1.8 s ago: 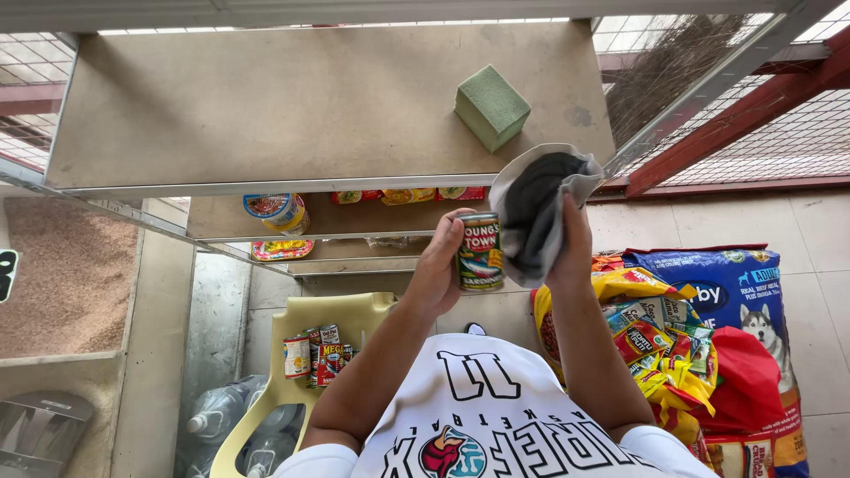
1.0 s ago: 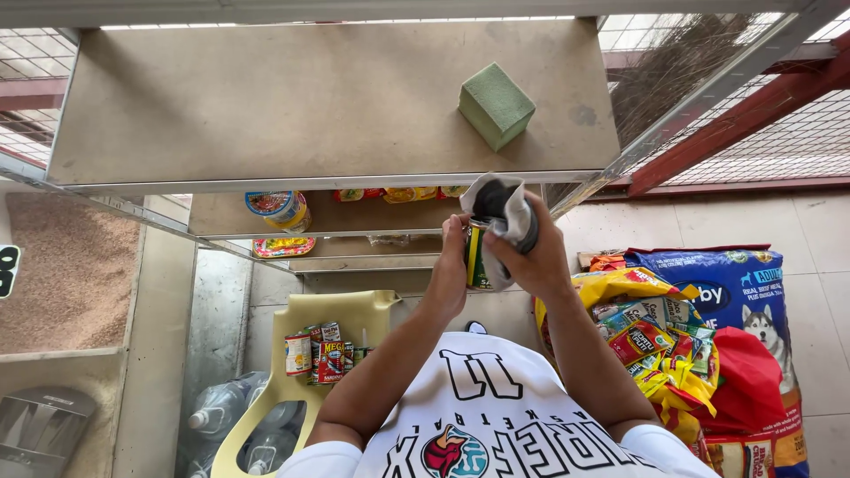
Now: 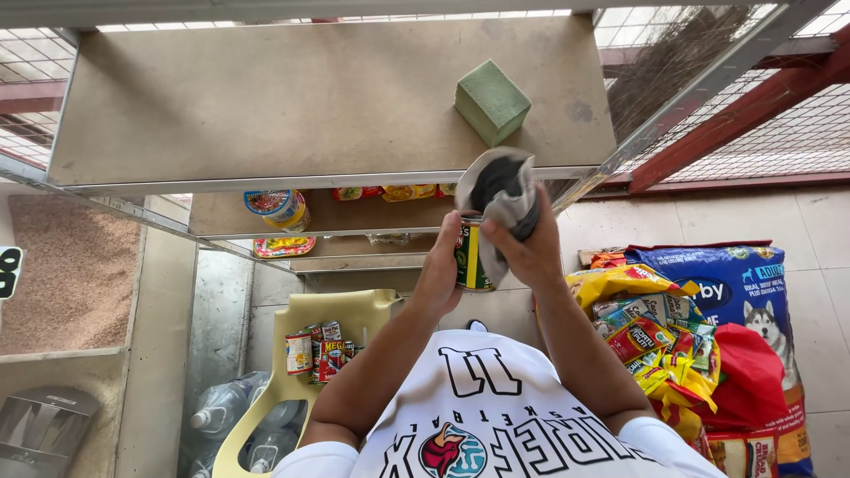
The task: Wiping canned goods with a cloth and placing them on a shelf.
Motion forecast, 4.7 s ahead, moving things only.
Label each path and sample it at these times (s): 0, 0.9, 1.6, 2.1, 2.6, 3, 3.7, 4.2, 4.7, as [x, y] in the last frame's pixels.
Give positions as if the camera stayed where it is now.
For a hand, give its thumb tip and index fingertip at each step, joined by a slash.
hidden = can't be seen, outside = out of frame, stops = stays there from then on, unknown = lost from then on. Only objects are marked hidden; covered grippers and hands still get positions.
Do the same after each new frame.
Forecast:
green Young's Town sardine can: [473, 254] [470, 247] [466, 246] [490, 264] [488, 257] [500, 262] [472, 247] [479, 257] [486, 267]
gray and white cloth: [502, 206] [546, 207] [488, 238] [533, 206] [516, 252] [525, 234] [531, 223] [486, 246] [524, 208]
left hand: [449, 216]/[476, 215] [455, 223]/[467, 213] [450, 215]/[470, 216] [477, 233]/[481, 217] [483, 225]/[495, 223] [485, 226]/[501, 220] [454, 217]/[470, 216] [452, 215]/[482, 210] [477, 235]/[489, 228]
right hand: [475, 227]/[503, 188] [575, 194]/[556, 191] [457, 281]/[483, 194] [519, 209]/[543, 190] [477, 287]/[519, 206] [494, 256]/[530, 199] [528, 256]/[547, 204] [458, 300]/[500, 201] [508, 219]/[537, 184]

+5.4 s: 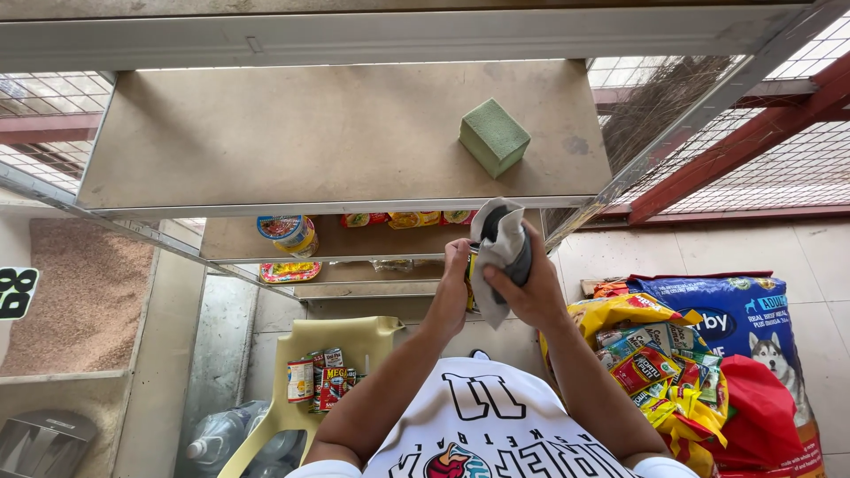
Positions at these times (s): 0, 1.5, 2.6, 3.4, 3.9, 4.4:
green Young's Town sardine can: [473, 274] [477, 274] [485, 274] [495, 279] [501, 283] [496, 277]
gray and white cloth: [502, 252] [508, 253] [524, 247] [519, 260] [526, 244] [562, 222]
left hand: [459, 239]/[473, 241] [468, 232]/[485, 243] [480, 246]/[488, 246] [488, 235]/[519, 233] [479, 240]/[512, 235] [518, 294]/[498, 244]
right hand: [475, 271]/[510, 215] [476, 273]/[517, 217] [507, 283]/[537, 225] [489, 305]/[525, 222] [499, 260]/[530, 216] [575, 224]/[578, 218]

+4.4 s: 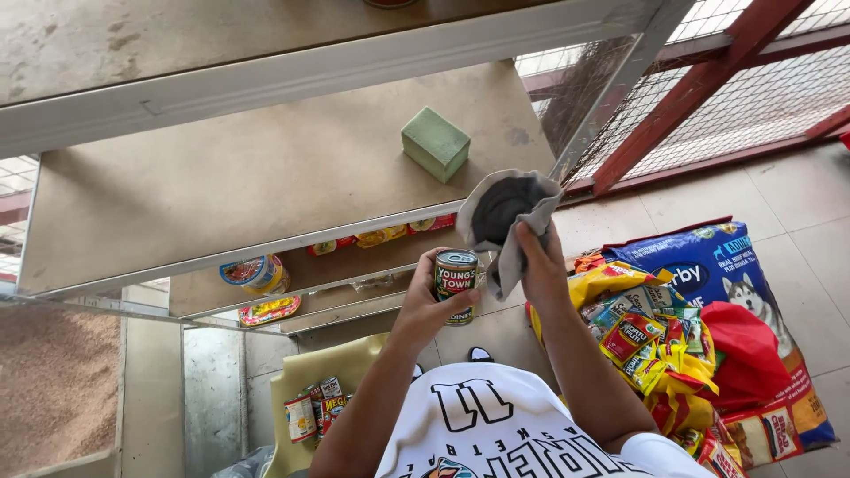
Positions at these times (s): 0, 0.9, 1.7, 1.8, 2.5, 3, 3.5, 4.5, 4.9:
green Young's Town sardine can: [456, 285] hidden hidden hidden [433, 296] [436, 293] [420, 293] [420, 294] [423, 300]
gray and white cloth: [509, 220] [440, 278] [449, 271] [449, 279] [454, 271] [460, 271] [454, 283] [452, 288] [444, 280]
left hand: [479, 299]/[452, 252] [456, 291]/[442, 249] [461, 297]/[442, 247] [446, 295]/[445, 243] [453, 307]/[456, 260] [456, 300]/[452, 250] [455, 312]/[445, 257] [450, 306]/[440, 259] [461, 315]/[444, 271]
right hand: [519, 220]/[523, 213] [442, 308]/[427, 275] [434, 313]/[433, 262] [436, 318]/[434, 272] [438, 306]/[438, 266] [434, 297]/[442, 261] [439, 319]/[443, 291] [435, 327]/[440, 293] [425, 322]/[430, 280]

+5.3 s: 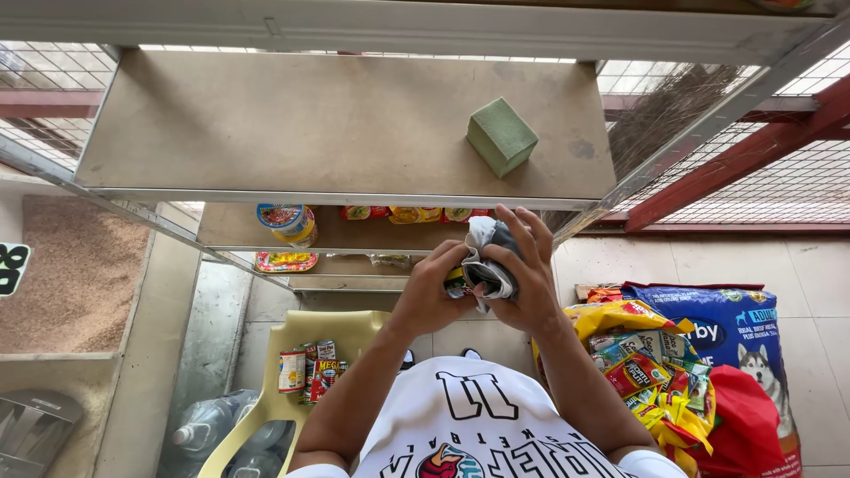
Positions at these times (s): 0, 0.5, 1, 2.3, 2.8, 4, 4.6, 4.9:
green Young's Town sardine can: [457, 280] [462, 271] [471, 277] [468, 276] [484, 291] [541, 315] [518, 322] [489, 299]
gray and white cloth: [490, 260] [498, 261] [496, 263] [501, 274] [517, 274] [584, 300] [547, 299] [529, 298]
left hand: [482, 300]/[485, 255] [482, 287]/[486, 236] [494, 287]/[499, 247] [492, 293]/[499, 245] [511, 309]/[512, 264] [559, 333]/[553, 287] [541, 342]/[533, 295] [520, 322]/[503, 269]
right hand: [470, 288]/[477, 253] [480, 283]/[489, 252] [480, 301]/[481, 260] [484, 318]/[485, 274] [502, 308]/[498, 273] [585, 336]/[569, 309] [546, 307]/[539, 294] [531, 313]/[514, 292]

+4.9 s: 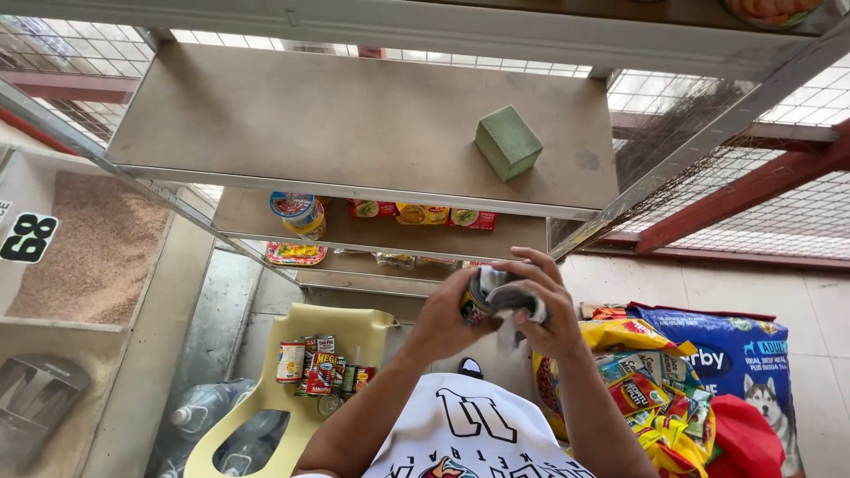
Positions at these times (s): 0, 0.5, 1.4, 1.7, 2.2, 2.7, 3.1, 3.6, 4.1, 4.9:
green Young's Town sardine can: [475, 301] [480, 265] [486, 280] [485, 281] [501, 287] [507, 282] [517, 269] [510, 257] [381, 273] [440, 282]
gray and white cloth: [511, 301] [535, 289] [527, 279] [532, 282] [556, 291] [556, 290] [570, 305] [551, 300] [418, 301] [470, 299]
left hand: [504, 327]/[491, 273] [494, 284]/[466, 245] [491, 293]/[494, 261] [491, 288]/[494, 261] [508, 301]/[511, 269] [511, 315]/[506, 259] [515, 283]/[507, 239] [499, 258]/[499, 241] [367, 269]/[369, 264] [413, 260]/[441, 258]
right hand: [510, 315]/[498, 296] [543, 304]/[579, 284] [530, 300]/[514, 259] [539, 307]/[517, 265] [572, 303]/[545, 268] [573, 309]/[550, 282] [596, 323]/[566, 282] [565, 337]/[544, 282] [444, 333]/[409, 287] [452, 299]/[463, 276]

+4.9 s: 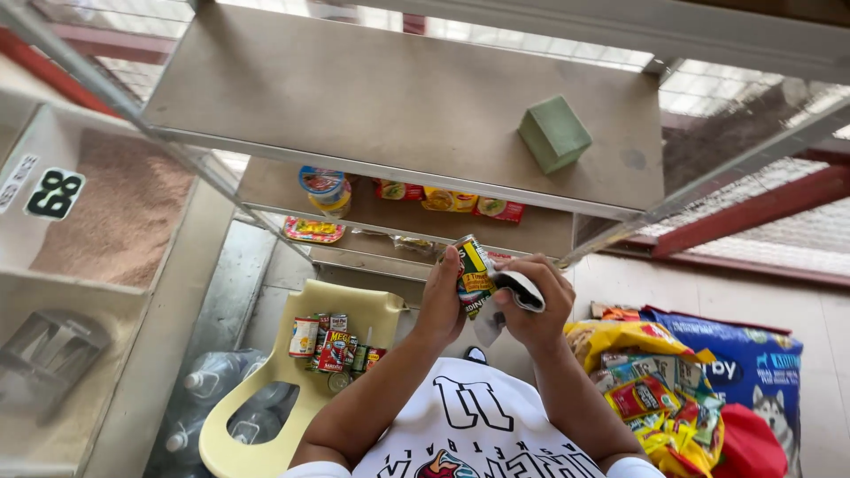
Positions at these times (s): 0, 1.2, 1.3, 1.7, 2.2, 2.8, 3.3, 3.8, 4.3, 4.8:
green Young's Town sardine can: [471, 275] [545, 259] [539, 262] [531, 257] [526, 249] [522, 251] [508, 251] [494, 247] [513, 250] [519, 252]
gray and white cloth: [509, 296] [572, 273] [566, 278] [583, 267] [560, 274] [557, 282] [567, 274] [533, 272] [551, 279] [572, 269]
left hand: [447, 251]/[475, 251] [532, 220]/[565, 244] [528, 219]/[556, 243] [513, 216]/[541, 240] [503, 214]/[534, 236] [503, 212]/[534, 235] [492, 214]/[514, 230] [470, 212]/[502, 229] [490, 217]/[514, 234] [492, 218]/[511, 235]
right hand: [491, 295]/[501, 271] [533, 295]/[567, 254] [538, 296]/[559, 260] [584, 274]/[575, 232] [539, 280]/[561, 250] [555, 275]/[549, 262] [561, 267]/[596, 242] [514, 282]/[531, 256] [535, 278]/[543, 258] [544, 276]/[573, 251]

